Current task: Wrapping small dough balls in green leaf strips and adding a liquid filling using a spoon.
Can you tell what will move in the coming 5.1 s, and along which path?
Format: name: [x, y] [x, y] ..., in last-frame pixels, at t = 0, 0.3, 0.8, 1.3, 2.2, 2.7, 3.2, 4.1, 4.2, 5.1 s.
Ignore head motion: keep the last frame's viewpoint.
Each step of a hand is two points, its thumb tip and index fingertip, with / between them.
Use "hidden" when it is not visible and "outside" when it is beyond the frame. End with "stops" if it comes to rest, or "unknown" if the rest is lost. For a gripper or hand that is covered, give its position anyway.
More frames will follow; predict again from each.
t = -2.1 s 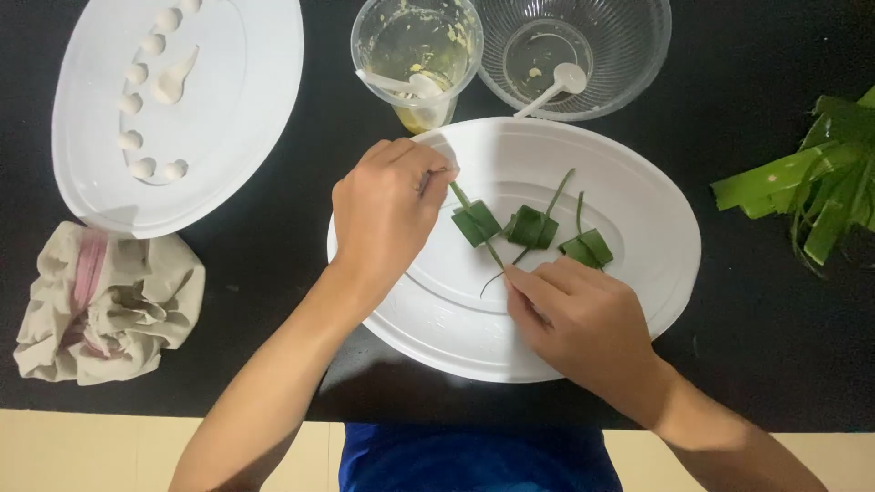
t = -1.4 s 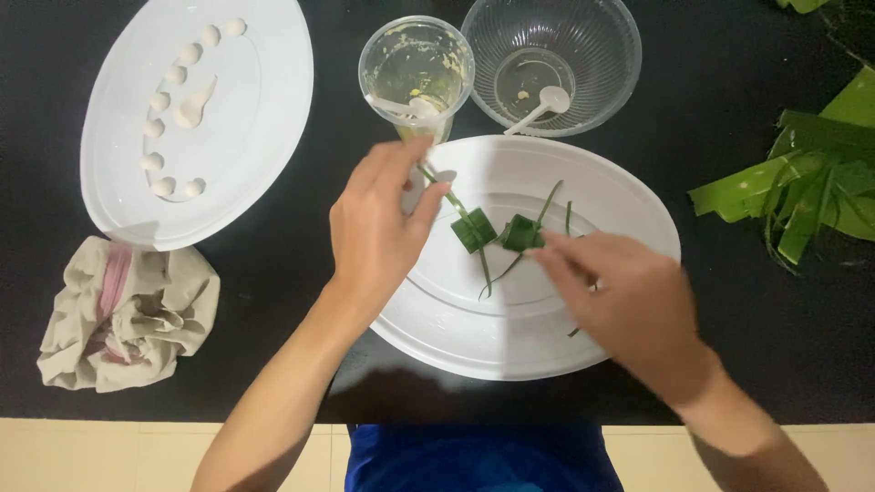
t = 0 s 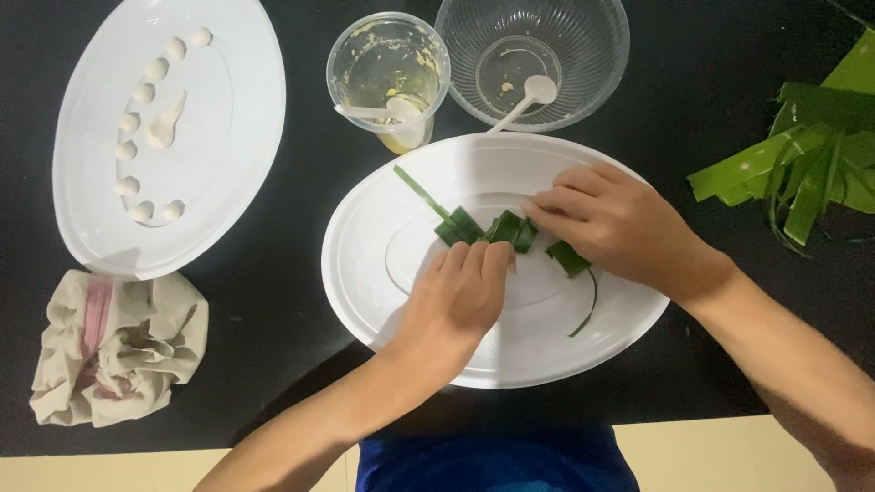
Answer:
bunch of green leaf scraps: [807, 182] [807, 182] [807, 182] [807, 182] [807, 182] [807, 182] outside [841, 146] [839, 137] outside
left hand: [478, 275]/[499, 268] [476, 261]/[495, 277] [485, 270]/[515, 270] [437, 216]/[442, 190] [444, 206]/[447, 197] [438, 207]/[428, 166] stops
right hand: [546, 212]/[534, 209] [548, 211]/[529, 205] [557, 205]/[534, 200] [629, 148]/[636, 130] outside outside outside [804, 160]/[829, 120] [805, 159]/[834, 120] outside

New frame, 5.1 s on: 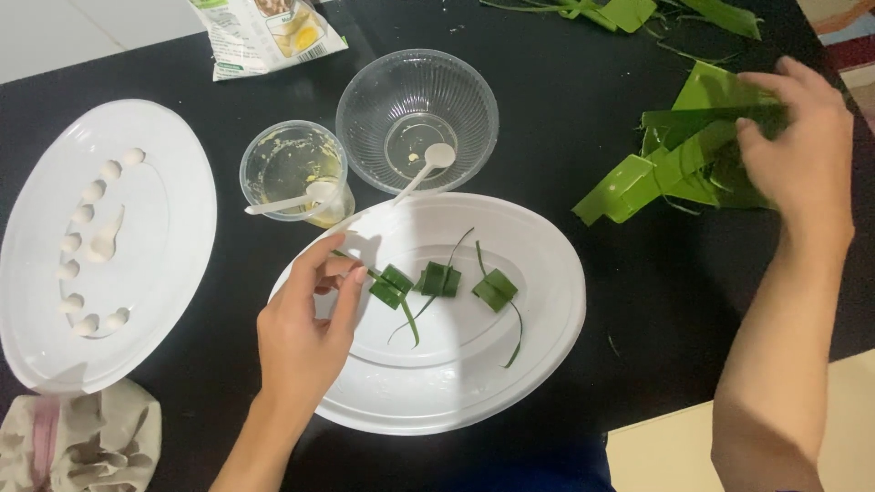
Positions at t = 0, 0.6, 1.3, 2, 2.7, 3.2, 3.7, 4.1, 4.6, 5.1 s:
rectangular green leaf strip: hidden hidden hidden hidden [660, 185] [661, 154] [715, 131] [615, 215] [540, 159] [533, 155]
bent light green leaf strip: [615, 190] [630, 180] [627, 191] stops
bunch of green leaf scraps: [711, 161] [692, 168] [698, 156] [744, 161] stops
left hand: [357, 277]/[340, 241] [359, 279]/[344, 244] [358, 277]/[346, 244] [360, 280]/[347, 245] [359, 280]/[345, 247] [359, 282]/[342, 247] [360, 279]/[348, 249] [358, 281]/[344, 247] [413, 257]/[382, 190] [418, 183]/[427, 167]
right hand: [747, 124]/[747, 76] [663, 213]/[660, 139] [720, 140]/[726, 87] [633, 219]/[624, 193] [645, 193]/[637, 186] [677, 191]/[660, 184] [714, 89]/[742, 95] [625, 206]/[626, 231] [561, 118]/[528, 120] [528, 154]/[522, 126]

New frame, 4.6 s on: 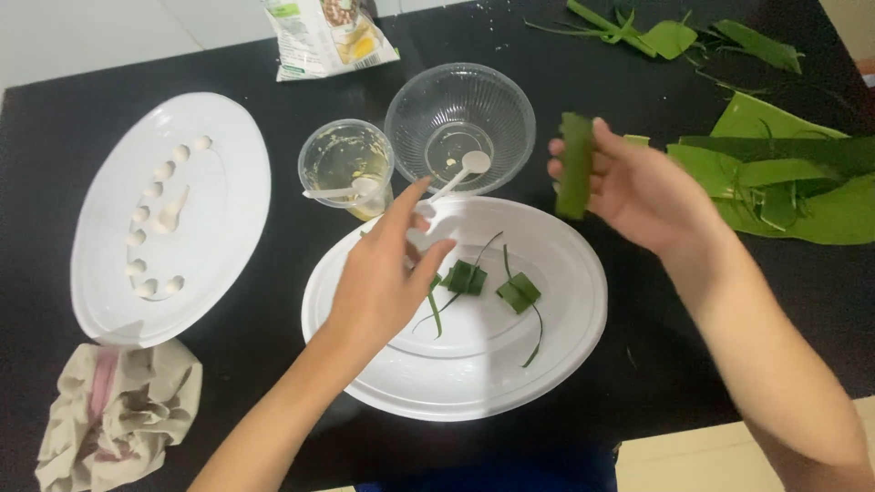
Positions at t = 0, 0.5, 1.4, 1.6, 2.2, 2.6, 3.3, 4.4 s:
white plastic spoon: [461, 175] [471, 161] [464, 156] [460, 152] [429, 116] [427, 133] [437, 143] [473, 156]
rectangular green leaf strip: [574, 167] [568, 162] [561, 172] [572, 174] [548, 188] [532, 208] [528, 185] [531, 211]
left hand: [449, 245]/[426, 182] [460, 178]/[469, 165] [452, 147]/[457, 146] [439, 137]/[447, 138] [377, 121]/[392, 115] [384, 138]/[396, 132] [408, 150]/[419, 144] [410, 148]/[439, 151]
right hand: [598, 128]/[565, 130] [564, 160]/[560, 134] [566, 159]/[552, 149] [573, 157]/[559, 150] [551, 170]/[535, 153] [544, 223]/[520, 195] [530, 230]/[515, 174] [529, 200]/[521, 169]

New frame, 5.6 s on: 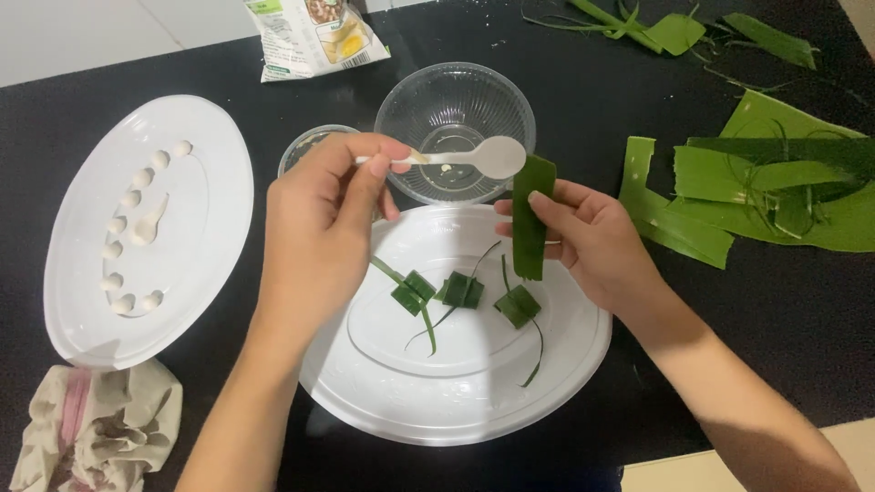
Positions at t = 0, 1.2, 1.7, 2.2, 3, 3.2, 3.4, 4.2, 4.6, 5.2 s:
white plastic spoon: [450, 159] [472, 176] [465, 173] [429, 165] [462, 177] [447, 164] [433, 181] [459, 185] [425, 171] [393, 204]
rectangular green leaf strip: [530, 217] [519, 236] [517, 237] [520, 231] [514, 241] [518, 237] [518, 236] [510, 248] [510, 240] [502, 270]
left hand: [378, 155]/[410, 158] [397, 168]/[432, 172] [390, 167]/[425, 173] [354, 156]/[389, 165] [390, 167]/[422, 172] [369, 153]/[402, 162] [367, 162]/[395, 178] [389, 174]/[421, 180] [352, 161]/[387, 169] [327, 146]/[344, 112]
right hand: [537, 198]/[516, 185] [523, 223]/[504, 187] [518, 225]/[500, 192] [521, 217]/[502, 190] [514, 235]/[495, 196] [518, 231]/[497, 195] [518, 230]/[500, 192] [510, 239]/[490, 202] [512, 232]/[493, 198] [490, 293]/[462, 238]

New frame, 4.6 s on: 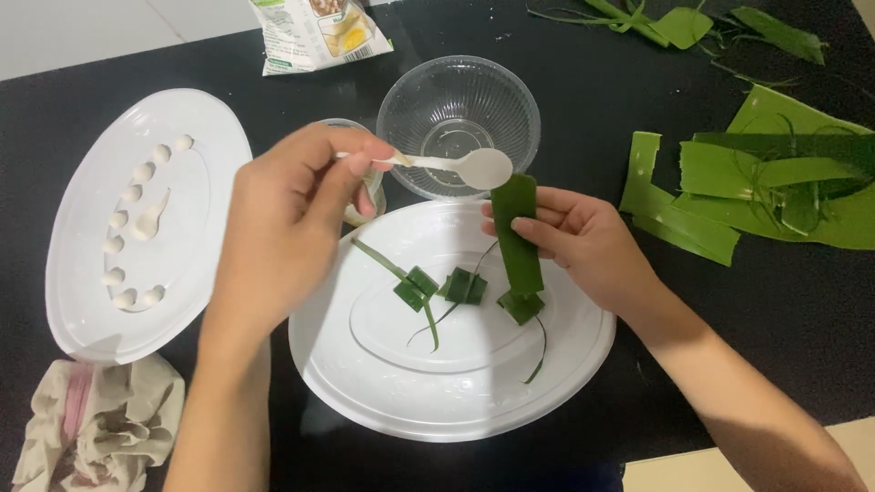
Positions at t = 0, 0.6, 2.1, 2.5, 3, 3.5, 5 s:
white plastic spoon: [433, 163] [401, 196] [429, 187] [411, 189] [413, 193] [410, 187] [429, 189]
rectangular green leaf strip: [517, 234] [508, 264] [487, 283] [497, 273] [495, 275] stops
left hand: [360, 152]/[395, 161] [335, 137]/[352, 102] [387, 138]/[398, 116] [374, 133]/[389, 108] [382, 139]/[401, 116] [372, 135]/[388, 110] [389, 139]/[400, 113]
right hand: [519, 226]/[499, 191] [497, 287]/[468, 232] [485, 295]/[453, 254] [490, 283]/[461, 240] stops

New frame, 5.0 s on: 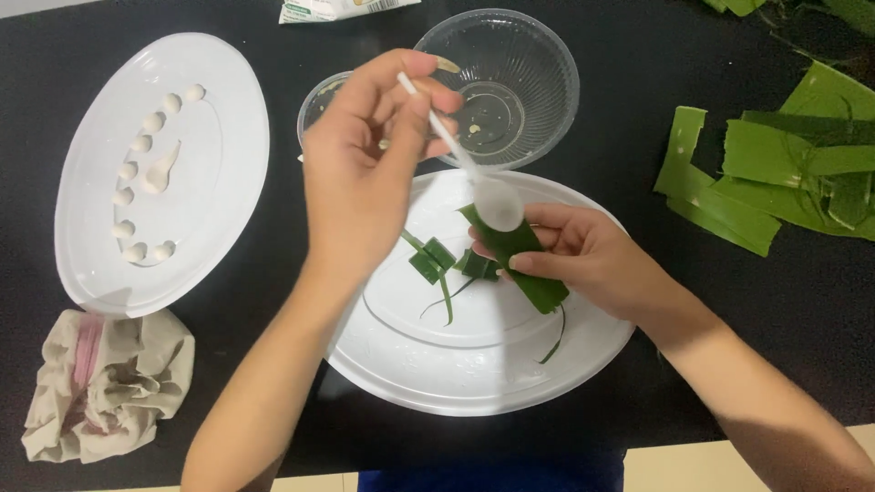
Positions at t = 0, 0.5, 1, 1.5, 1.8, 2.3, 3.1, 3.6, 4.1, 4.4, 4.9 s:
white plastic spoon: [463, 157] [438, 150] [431, 131] [456, 158] [465, 154] [468, 158] [448, 165] [466, 166] [413, 117] [471, 117] [443, 147]
left hand: [424, 97]/[437, 68] [397, 83]/[410, 52] [364, 62]/[373, 34] [415, 94]/[431, 66] [419, 95]/[433, 67] [431, 100]/[450, 74] [422, 99]/[441, 70] [435, 103]/[458, 86] [352, 57]/[356, 17] [438, 106]/[452, 103] [180, 55]/[178, 41]
right hand: [511, 264]/[482, 217] [513, 264]/[483, 216] [514, 263]/[485, 214] [515, 264]/[485, 212] [512, 263]/[483, 212] [512, 264]/[482, 212] [512, 262]/[483, 215] [508, 267]/[478, 214] [514, 257]/[485, 209] [514, 251]/[485, 211] [519, 246]/[496, 232]

